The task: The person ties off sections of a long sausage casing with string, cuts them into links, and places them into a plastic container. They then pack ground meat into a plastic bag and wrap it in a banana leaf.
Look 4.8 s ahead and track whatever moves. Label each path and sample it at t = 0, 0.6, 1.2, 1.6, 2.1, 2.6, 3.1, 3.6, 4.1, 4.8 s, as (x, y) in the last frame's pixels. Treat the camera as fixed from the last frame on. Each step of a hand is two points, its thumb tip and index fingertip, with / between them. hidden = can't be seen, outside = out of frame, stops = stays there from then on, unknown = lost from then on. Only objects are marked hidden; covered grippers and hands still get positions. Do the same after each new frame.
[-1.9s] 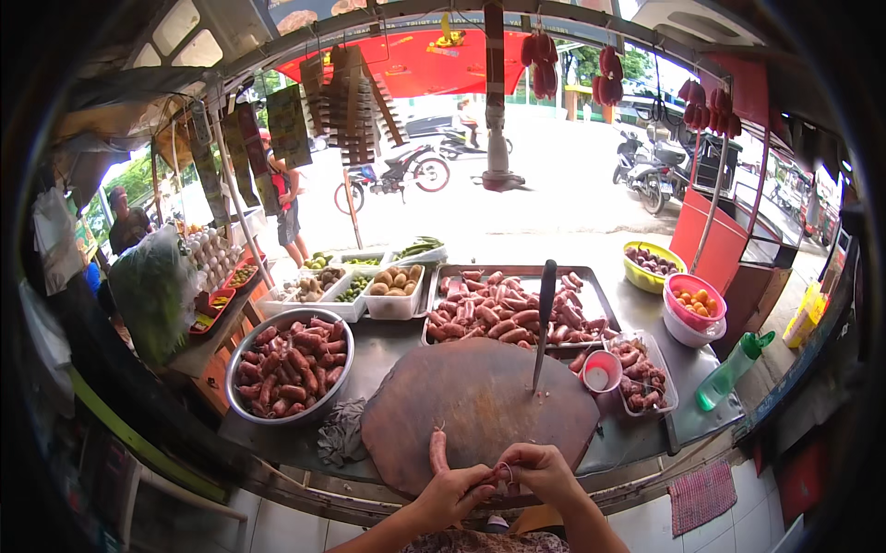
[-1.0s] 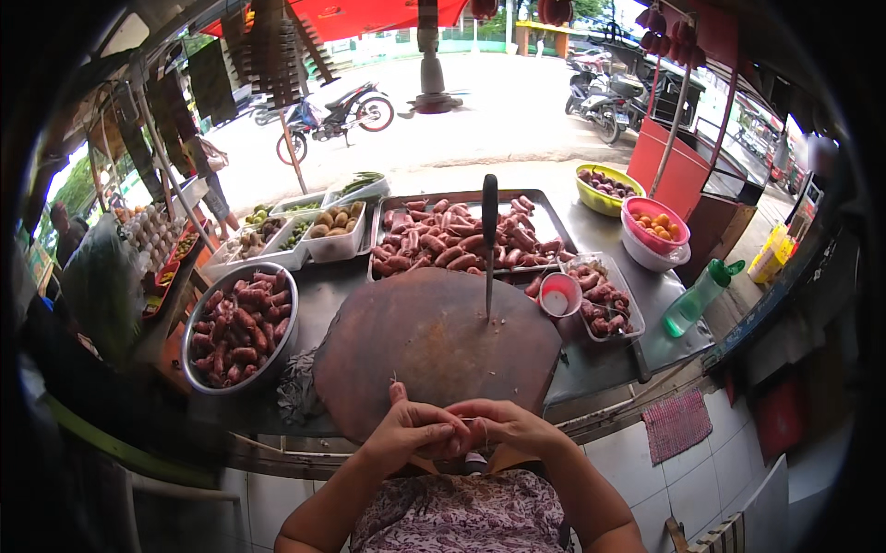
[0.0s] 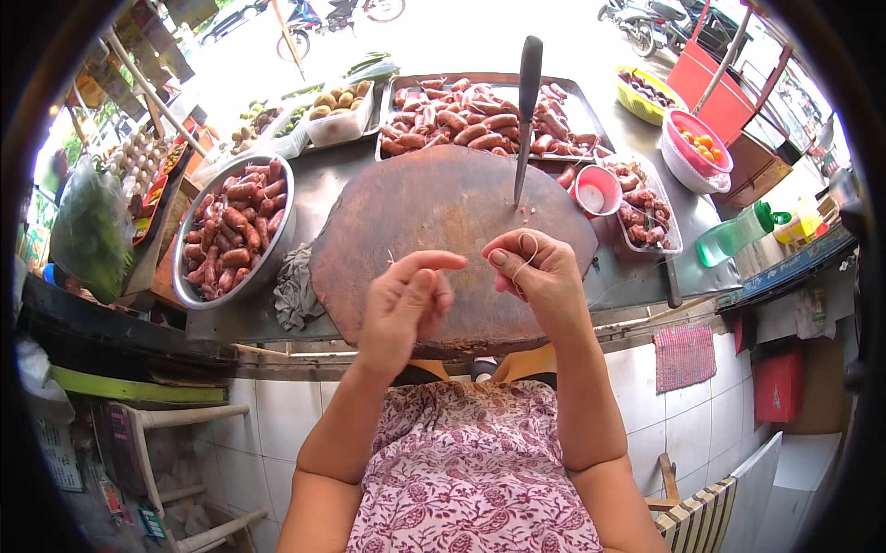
long pink sausage: (432, 311) (417, 304) (419, 308) (411, 301) (413, 300) (403, 292) (403, 289) (400, 284) (396, 284) (403, 228)
white tying string: (525, 257) (500, 298) (527, 306) (515, 299) (493, 293) (501, 293) (508, 293) (517, 293) (533, 294) (538, 199)
left hand: (428, 268)/(455, 263) (486, 298)/(486, 242) (523, 337)/(512, 280) (494, 312)/(493, 316) (467, 292)/(492, 272) (468, 304)/(483, 290) (460, 329)/(465, 339) (456, 297)/(464, 317) (460, 295)/(460, 321) (487, 196)/(478, 179)
right hand: (492, 255)/(486, 250) (498, 307)/(488, 269) (505, 306)/(517, 240) (518, 299)/(520, 281) (503, 313)/(492, 293) (488, 316)/(489, 313) (472, 330)/(459, 318) (589, 249)/(582, 248) (641, 231)/(626, 234) (569, 192)/(574, 196)

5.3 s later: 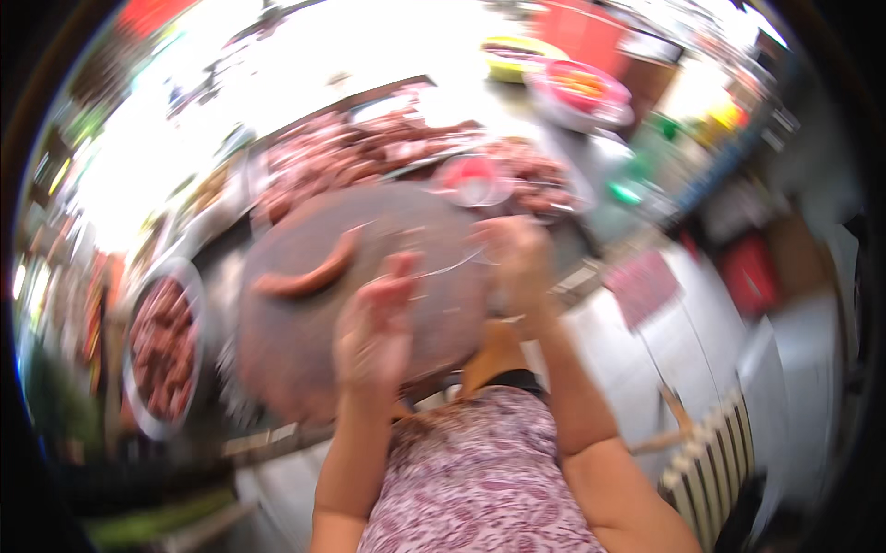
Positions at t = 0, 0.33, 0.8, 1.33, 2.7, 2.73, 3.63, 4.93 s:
long pink sausage: (316, 279) (316, 279) (316, 279) (316, 279) (316, 279) (316, 279) (316, 279) (350, 326)
white tying string: (450, 265) (506, 263) (548, 298) hidden hidden hidden (424, 364) (429, 267)
left hand: (366, 295)/(396, 287) (444, 300)/(471, 287) (497, 281)/(510, 277) (528, 312)/(545, 302) (442, 380)/(454, 389) (442, 378)/(450, 383) (402, 363)/(403, 364) (361, 320)/(376, 319)
right hand: (479, 233)/(474, 236) (483, 335)/(481, 331) (574, 323)/(571, 327) (556, 342)/(553, 323) (431, 356)/(433, 347) (428, 358)/(430, 349) (420, 352)/(420, 337) (427, 306)/(392, 255)

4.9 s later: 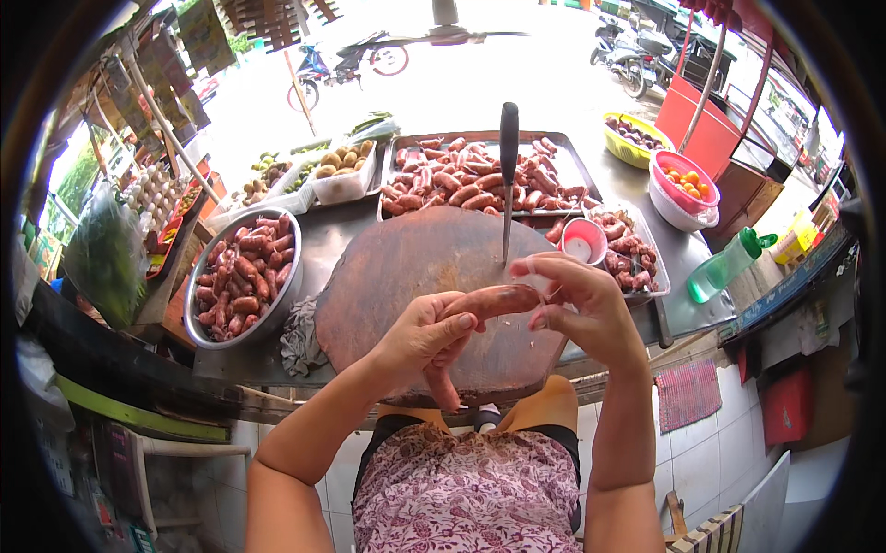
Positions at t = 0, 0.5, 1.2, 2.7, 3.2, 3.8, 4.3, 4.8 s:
long pink sausage: (464, 315) (483, 376) (486, 386) (449, 339) (456, 331) (463, 266) (456, 258) (456, 258)
white tying string: (543, 293) (512, 342) (505, 355) (546, 336) (574, 291) (506, 253) (514, 268) (510, 253)
left hand: (476, 313)/(481, 321) (497, 343)/(516, 378) (499, 393)/(487, 390) (447, 337)/(431, 351) (517, 319)/(499, 327) (502, 245)/(498, 260) (504, 267)/(504, 257) (481, 240)/(487, 236)
right hand: (530, 323)/(517, 273) (525, 363)/(507, 338) (515, 361)/(494, 330) (664, 300)/(656, 300) (518, 329)/(517, 297) (523, 253)/(522, 249) (533, 248)/(528, 228) (538, 269)/(534, 265)

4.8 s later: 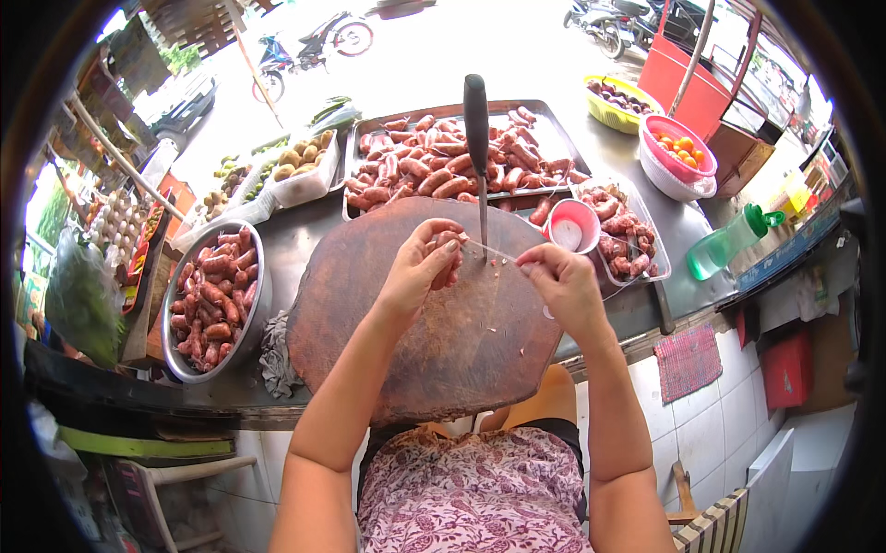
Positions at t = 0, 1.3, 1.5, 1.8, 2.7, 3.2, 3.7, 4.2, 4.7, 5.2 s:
long pink sausage: (431, 258) (431, 258) (431, 258) (431, 258) (431, 258) (431, 258) (431, 258) (431, 258) (431, 258) (466, 306)
white tying string: (490, 250) (487, 313) (491, 339) (494, 315) (580, 335) (463, 354) (453, 365) (459, 370) (478, 391) (518, 306)
left hand: (455, 240)/(462, 232) (471, 304)/(472, 293) (473, 329)/(486, 346) (442, 325)/(466, 325) (499, 381)/(504, 365) (472, 387)/(479, 371) (477, 390)/(481, 376) (463, 383)/(464, 384) (448, 316)/(457, 321) (463, 322)/(452, 299)
right hand: (524, 266)/(519, 261) (497, 304)/(493, 302) (509, 318)/(500, 308) (502, 341)/(500, 320) (488, 385)/(500, 384) (478, 374)/(485, 377) (485, 375)/(483, 381) (478, 392)/(481, 382) (478, 408)/(462, 391) (514, 333)/(512, 287)

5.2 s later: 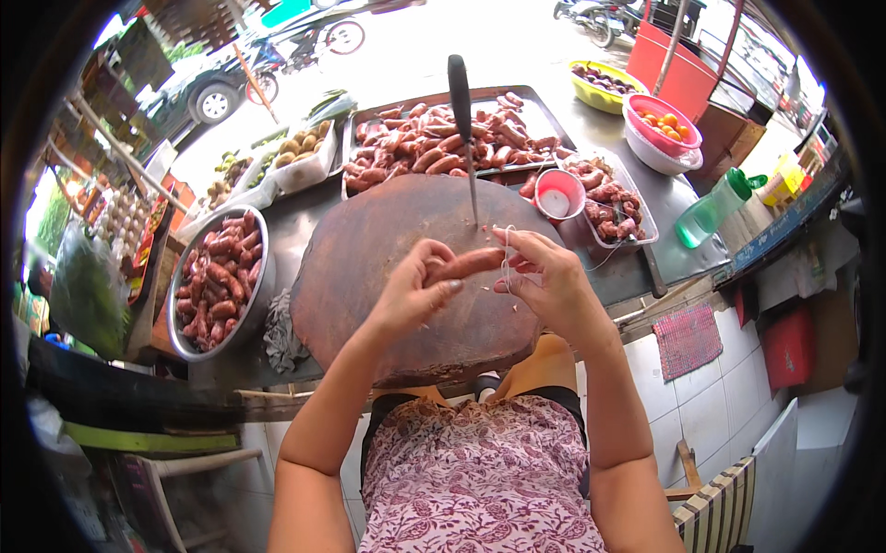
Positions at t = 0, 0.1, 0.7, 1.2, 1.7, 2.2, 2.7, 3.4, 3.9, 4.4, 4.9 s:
long pink sausage: (460, 267) (459, 291) (456, 345) (464, 377) (503, 387) (484, 387) (451, 346) (407, 290) (456, 302) (482, 345) (467, 340)
white tying string: (507, 259) (479, 278) (471, 346) (488, 366) (480, 342) (479, 345) (481, 394) (489, 269) (511, 273) (490, 316) (494, 311)
left hand: (457, 280)/(447, 261) (466, 292)/(460, 268) (459, 320)/(489, 327) (487, 355)/(497, 366) (493, 398)/(491, 370) (491, 391)/(483, 380) (458, 392)/(460, 395) (393, 262)/(407, 268) (475, 309)/(470, 298) (468, 313)/(478, 327) (460, 328)/(483, 313)
right hand: (505, 285)/(500, 241) (487, 299)/(474, 259) (487, 328)/(467, 299) (505, 350)/(504, 337) (503, 385)/(526, 397) (489, 385)/(494, 394) (570, 351)/(575, 361) (668, 180)/(658, 183) (591, 209)/(585, 179) (516, 314)/(510, 307) (504, 307)/(504, 301)

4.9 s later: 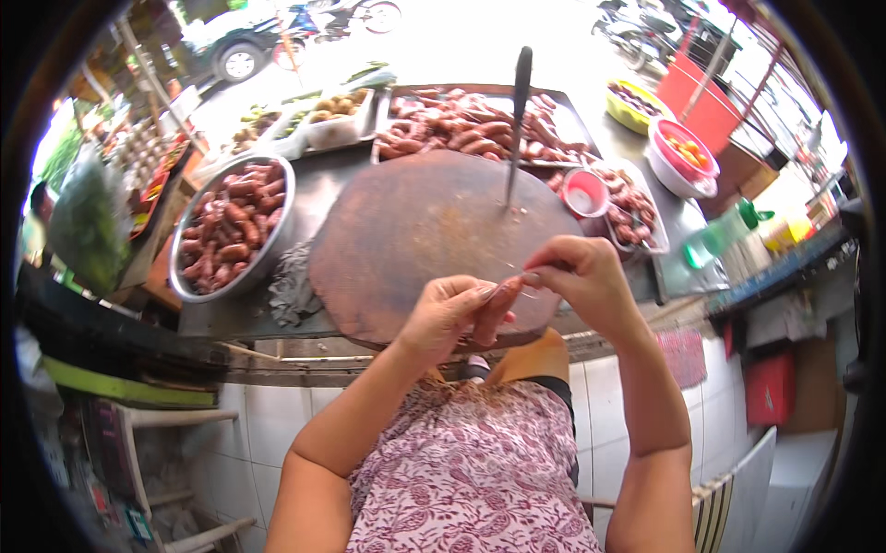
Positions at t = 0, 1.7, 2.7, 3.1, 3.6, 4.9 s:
long pink sausage: (494, 307) (474, 356) hidden hidden (443, 272) (475, 313)
white tying string: (525, 282) (595, 325) (604, 300) (500, 342) (493, 297) (519, 298)
left hand: (492, 292)/(511, 285) (502, 352)/(490, 361) (501, 354)/(506, 330) (490, 369)/(484, 362) (438, 246)/(447, 263) (456, 274)/(458, 305)
right hand: (535, 278)/(536, 273) (499, 350)/(501, 339) (499, 336)/(491, 338) (492, 358)/(501, 377) (664, 172)/(656, 177) (648, 217)/(639, 223)

